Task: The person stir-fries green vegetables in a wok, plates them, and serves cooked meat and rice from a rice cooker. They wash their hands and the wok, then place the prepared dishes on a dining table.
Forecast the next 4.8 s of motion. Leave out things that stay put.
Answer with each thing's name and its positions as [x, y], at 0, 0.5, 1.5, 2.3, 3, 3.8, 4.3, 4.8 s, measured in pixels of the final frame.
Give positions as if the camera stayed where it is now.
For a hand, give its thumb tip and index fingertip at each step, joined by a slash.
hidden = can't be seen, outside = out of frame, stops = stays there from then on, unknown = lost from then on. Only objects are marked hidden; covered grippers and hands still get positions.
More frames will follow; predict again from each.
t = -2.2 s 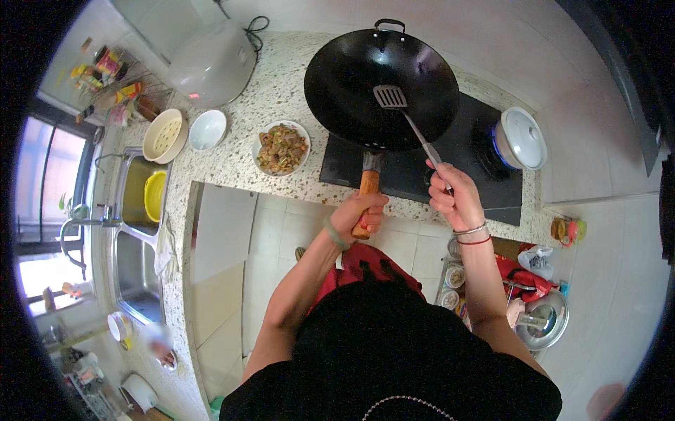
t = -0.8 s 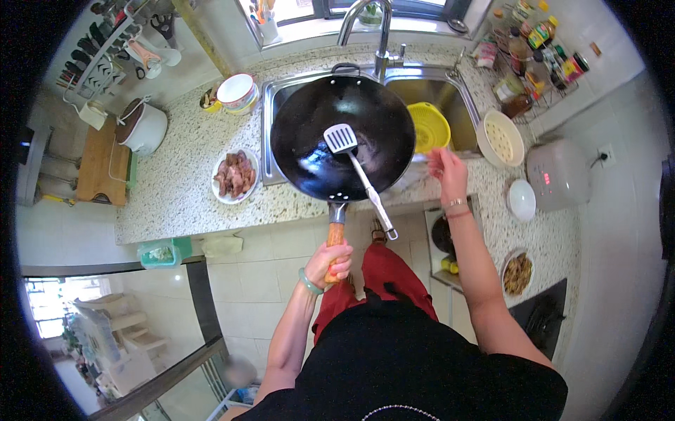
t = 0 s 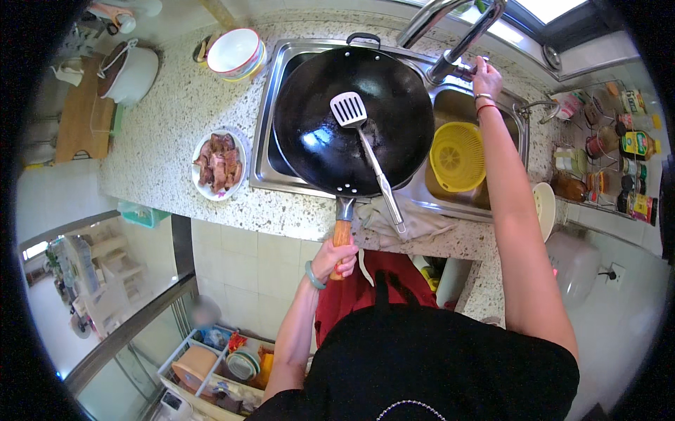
black wok with wooden handle: [353, 122] [350, 119] [347, 118] [349, 117] [350, 119] [351, 118] [350, 118] [318, 116]
slotted metal spatula: [366, 151] [361, 139] [346, 159] [350, 130] [362, 148] [365, 154] [363, 143] [372, 143]
left hand: [356, 247]/[350, 245] [353, 240]/[347, 239] [353, 234]/[347, 232] [353, 232]/[348, 232] [354, 232]/[349, 232] [351, 227]/[346, 239] [349, 228]/[345, 235] [327, 234]/[320, 236]
right hand: [478, 56]/[477, 66] [389, 202]/[406, 190] [395, 191]/[395, 176] [381, 174]/[382, 159] [386, 207]/[388, 186] [492, 69]/[489, 64] [378, 201]/[393, 200] [385, 200]/[393, 194]

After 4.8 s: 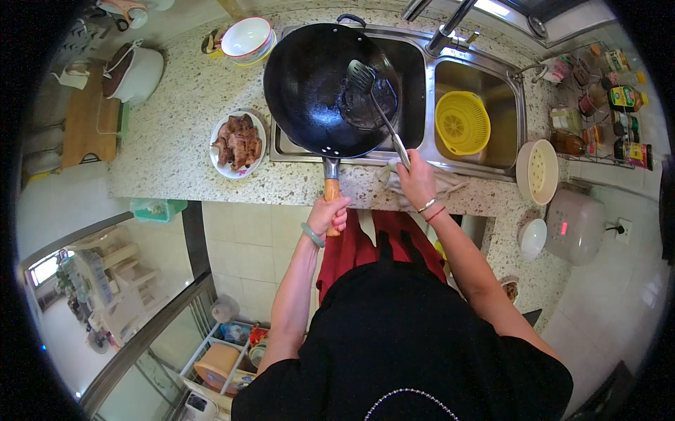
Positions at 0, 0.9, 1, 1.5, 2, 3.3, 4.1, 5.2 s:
black wok with wooden handle: [331, 91] [330, 80] [330, 79] [332, 77] [333, 76] [436, 239] [519, 360] [517, 354]
slotted metal spatula: [382, 112] [387, 119] [384, 118] [374, 124] [368, 128] [409, 287] [494, 377] [496, 365]
left hand: [349, 198]/[342, 201] [351, 193]/[344, 197] [350, 193]/[343, 197] [346, 192]/[338, 195] [347, 191]/[338, 194] [357, 328]/[357, 326] [464, 383]/[464, 383] [469, 377]/[468, 375]
right hand: [399, 163]/[406, 156] [413, 169]/[416, 152] [410, 171]/[413, 153] [399, 171]/[403, 154] [388, 168]/[397, 166] [383, 323]/[371, 313] [475, 387]/[471, 381] [477, 378]/[476, 371]

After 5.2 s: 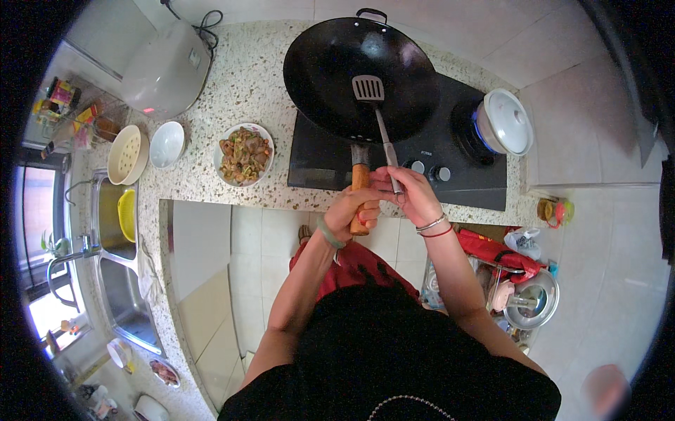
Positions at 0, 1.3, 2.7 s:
round silver stove knob: [417, 168] [403, 176] [427, 159]
left hand: [377, 193]/[376, 193] [408, 184]/[408, 169] [440, 171]/[438, 165]
right hand: [394, 168]/[380, 169] [410, 158]/[422, 169] [426, 177]/[425, 170]

